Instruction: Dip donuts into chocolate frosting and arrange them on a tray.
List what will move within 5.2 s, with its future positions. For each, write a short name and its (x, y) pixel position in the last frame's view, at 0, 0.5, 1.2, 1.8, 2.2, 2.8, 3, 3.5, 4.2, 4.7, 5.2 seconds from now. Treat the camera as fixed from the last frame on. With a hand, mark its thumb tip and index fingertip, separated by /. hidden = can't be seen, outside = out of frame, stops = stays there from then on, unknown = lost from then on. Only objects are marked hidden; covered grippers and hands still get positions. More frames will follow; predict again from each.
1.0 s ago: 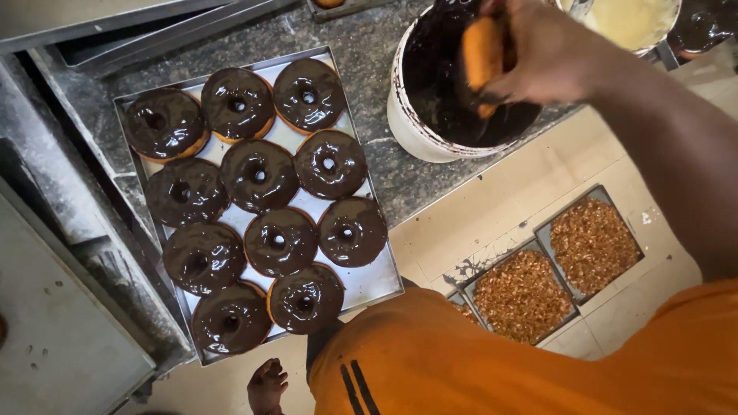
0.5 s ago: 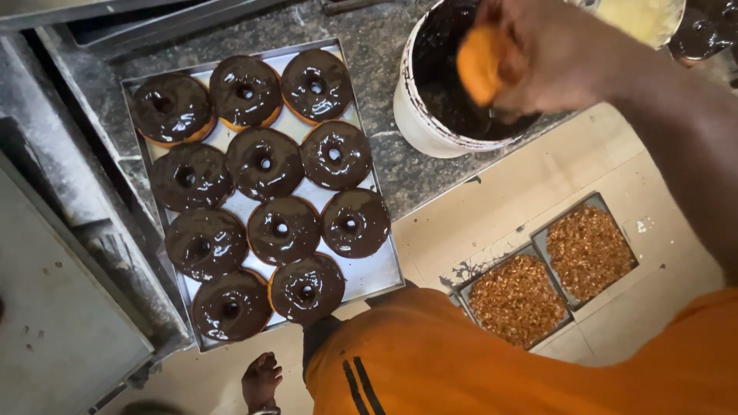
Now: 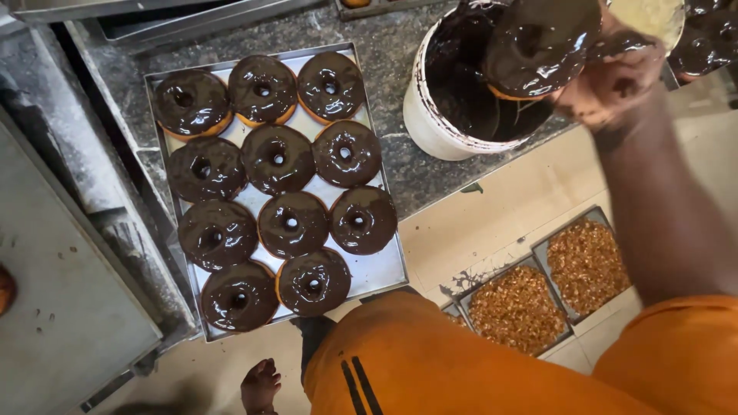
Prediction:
chocolate-frosted donut: (540, 44) (603, 78) (458, 186) (443, 196) (439, 199) (440, 199) (444, 200) (441, 202) (437, 194) stops
left hand: (275, 363)/(280, 359) (284, 333)/(282, 329) (372, 279)/(368, 264) (358, 265)/(360, 255) (348, 261)/(358, 256) (345, 261)/(353, 258) stops
right hand: (568, 71)/(545, 36) (639, 146)/(631, 57) (470, 213)/(486, 162) (453, 221)/(467, 171) (448, 222)/(463, 176) (452, 233)/(472, 173) (442, 242)/(475, 177) (438, 234)/(474, 183) (429, 225)/(475, 176) (448, 223)/(479, 179) (449, 212)/(480, 173)

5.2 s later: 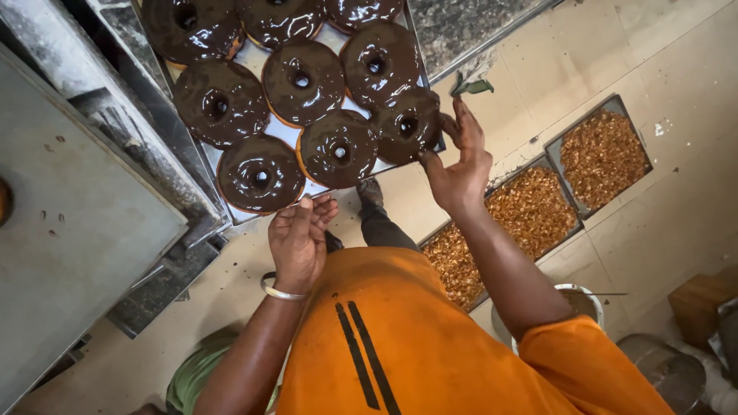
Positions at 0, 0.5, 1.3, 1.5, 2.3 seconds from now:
chocolate-frosted donut: (406, 126) (383, 150) stops
left hand: (304, 201)/(311, 199) (298, 201)/(303, 197) (275, 246)/(294, 236) (268, 246)/(288, 236) (269, 253)/(273, 241)
right hand: (427, 151)/(463, 106) (445, 174)/(466, 137) outside unknown

